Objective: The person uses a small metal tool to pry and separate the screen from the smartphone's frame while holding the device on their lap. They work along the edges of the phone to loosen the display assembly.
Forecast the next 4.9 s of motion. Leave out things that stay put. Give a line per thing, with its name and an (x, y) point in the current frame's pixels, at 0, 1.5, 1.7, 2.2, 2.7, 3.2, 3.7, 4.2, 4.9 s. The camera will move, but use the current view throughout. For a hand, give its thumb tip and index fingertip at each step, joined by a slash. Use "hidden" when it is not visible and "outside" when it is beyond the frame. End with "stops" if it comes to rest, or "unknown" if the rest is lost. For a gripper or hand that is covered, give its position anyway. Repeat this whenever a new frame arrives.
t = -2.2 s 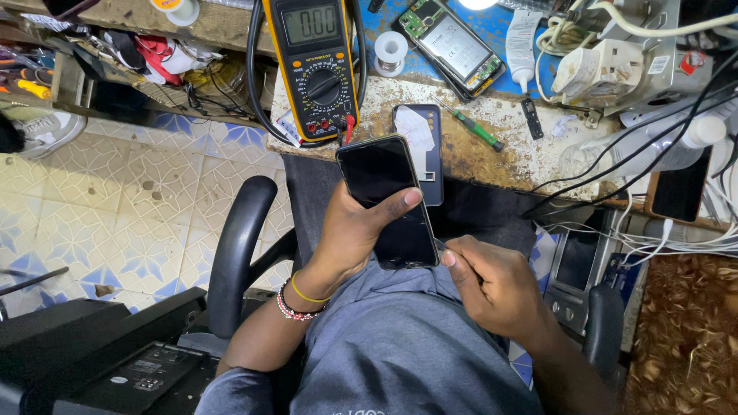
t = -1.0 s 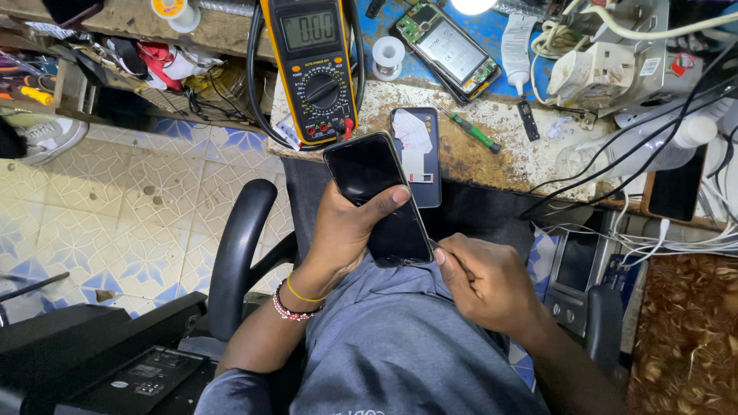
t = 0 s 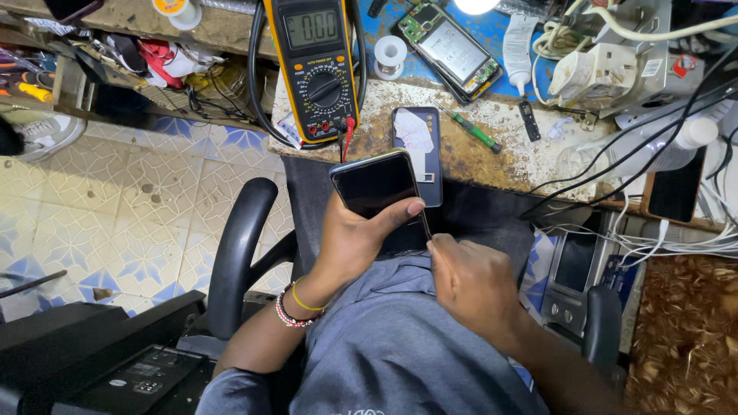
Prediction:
black smartphone with cracked screen: (382, 204) (389, 207) (394, 207) (385, 206) (384, 206) (387, 211) (393, 214) (394, 211) (395, 204)
small thin metal pry tool: (428, 234) (429, 226) (430, 222) (431, 243) (429, 230) (429, 241) (431, 236) (431, 225) (426, 218)
right hand: (436, 245)/(431, 248) (438, 234)/(433, 248) (435, 229)/(433, 237) (435, 253)/(429, 266) (434, 241)/(431, 245) (438, 248)/(423, 257) (438, 247)/(424, 253) (437, 233)/(433, 246) (431, 226)/(428, 239)

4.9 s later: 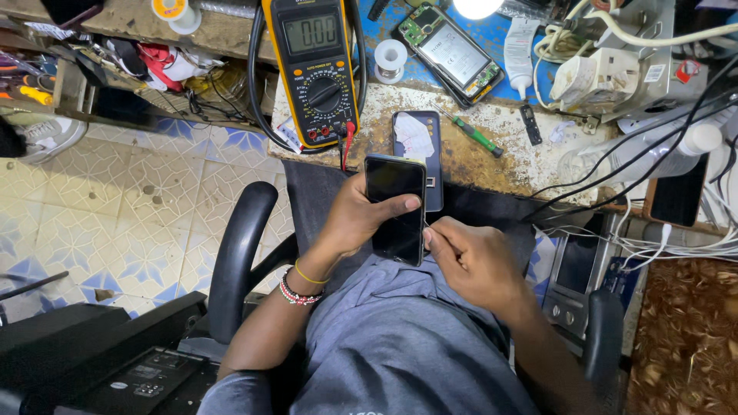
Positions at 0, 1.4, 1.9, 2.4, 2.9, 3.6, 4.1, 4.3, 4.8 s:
black smartphone with cracked screen: (395, 210) (399, 206) (396, 206) (397, 228) (397, 231) (401, 230) (407, 221) (405, 220) (402, 231)
small thin metal pry tool: (427, 225) (428, 203) (437, 219) (429, 208) (431, 204) (434, 207) (433, 208) (432, 204) (435, 212)
left hand: (421, 200)/(411, 182) (427, 199)/(413, 187) (419, 191)/(409, 184) (409, 186)/(407, 193) (413, 184)/(414, 194) (422, 198)/(414, 196) (431, 204)/(424, 196) (428, 198)/(417, 194) (418, 193)/(413, 196)
right hand: (432, 233)/(429, 245) (431, 212)/(437, 226) (441, 229)/(436, 239) (442, 213)/(428, 221) (440, 210)/(427, 217) (437, 217)/(431, 225) (441, 218)/(436, 225) (435, 214)/(434, 222) (439, 220)/(433, 233)

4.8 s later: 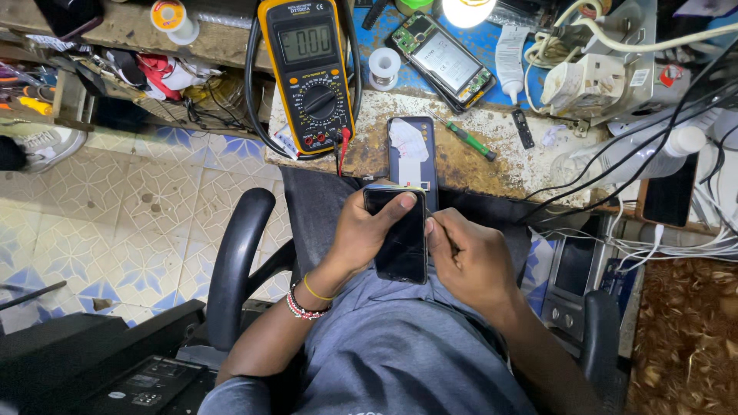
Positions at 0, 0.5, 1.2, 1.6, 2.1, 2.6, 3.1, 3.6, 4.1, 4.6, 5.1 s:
black smartphone with cracked screen: (398, 234) (401, 224) (390, 223) (391, 225) (393, 229) (386, 235) (395, 241) (406, 233) (408, 227) (409, 225) (409, 215)
left hand: (413, 196)/(408, 200) (424, 204)/(417, 198) (414, 193)/(407, 188) (408, 195)/(403, 199) (413, 204)/(403, 207) (399, 186)/(389, 172) (419, 196)/(388, 168) (430, 237)/(397, 162) (427, 236)/(404, 186) (433, 245)/(406, 187) (426, 246)/(400, 186)
right hand: (434, 223)/(428, 236) (432, 220)/(434, 237) (424, 216)/(421, 226) (422, 220)/(429, 234) (423, 228)/(430, 245) (455, 222)/(430, 202) (429, 219)/(413, 218) (437, 213)/(422, 208) (437, 218)/(424, 203) (442, 209)/(430, 193) (441, 210)/(428, 197)

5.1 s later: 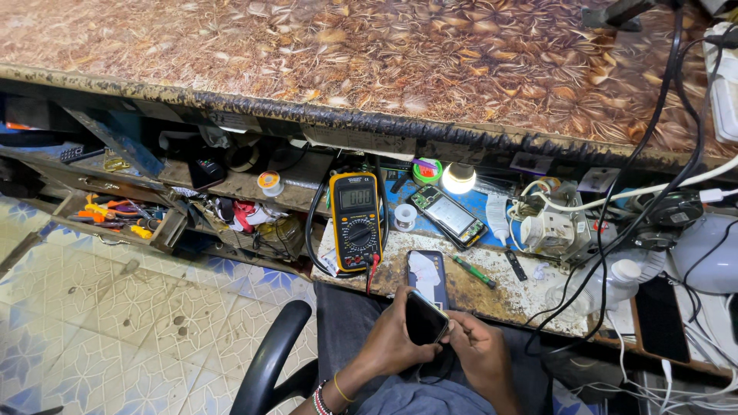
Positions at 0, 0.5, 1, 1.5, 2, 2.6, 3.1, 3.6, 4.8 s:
black smartphone with cracked screen: (424, 325) (425, 331) (401, 306) (413, 296) (414, 297) (426, 306) (441, 314) (441, 320) (469, 326)
left hand: (438, 349)/(417, 299) (429, 359)/(426, 304) (411, 290)/(397, 266) (437, 314)/(420, 286) (441, 318)/(416, 277) (446, 343)/(422, 298) (453, 364)/(428, 297) (442, 366)/(427, 311) (301, 120)/(311, 118)
right hand: (451, 324)/(441, 315) (451, 317)/(440, 328) (433, 348)/(427, 334) (446, 346)/(438, 328) (456, 343)/(448, 322) (454, 329)/(442, 320) (469, 321)/(466, 305) (479, 314)/(466, 320) (512, 295)/(504, 300)

